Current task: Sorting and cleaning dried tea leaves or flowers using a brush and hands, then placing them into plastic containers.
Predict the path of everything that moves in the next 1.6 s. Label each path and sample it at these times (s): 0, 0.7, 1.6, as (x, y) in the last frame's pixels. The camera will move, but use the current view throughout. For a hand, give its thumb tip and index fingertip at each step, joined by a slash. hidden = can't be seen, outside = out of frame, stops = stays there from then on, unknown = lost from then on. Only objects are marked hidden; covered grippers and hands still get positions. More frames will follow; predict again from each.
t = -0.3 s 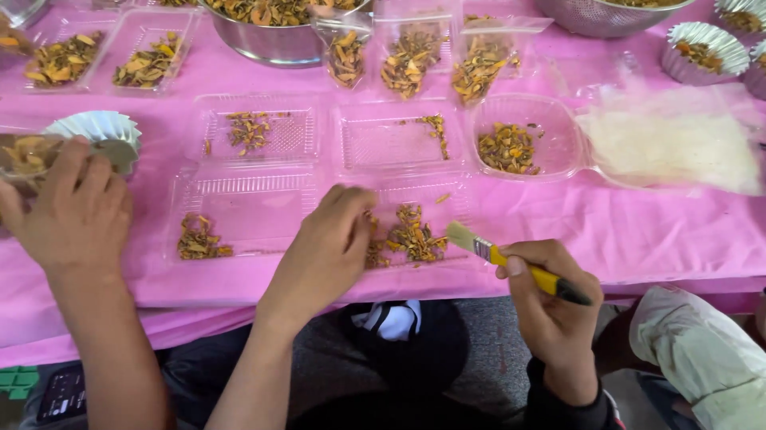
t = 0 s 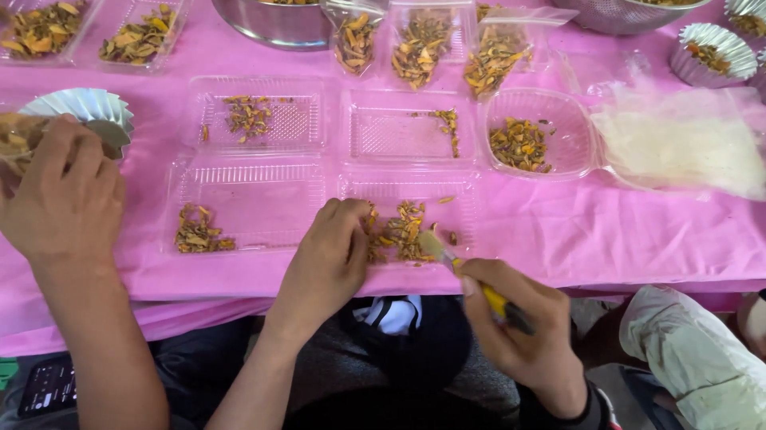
yellow-handled paintbrush: (476, 283) (504, 228) (510, 231)
small pile of dried leaves: (401, 233) (410, 236) (416, 231)
left hand: (359, 233)/(372, 219) (413, 239)/(412, 224) (418, 235)/(406, 224)
right hand: (472, 280)/(465, 273) (501, 221)/(489, 219) (504, 225)/(495, 224)

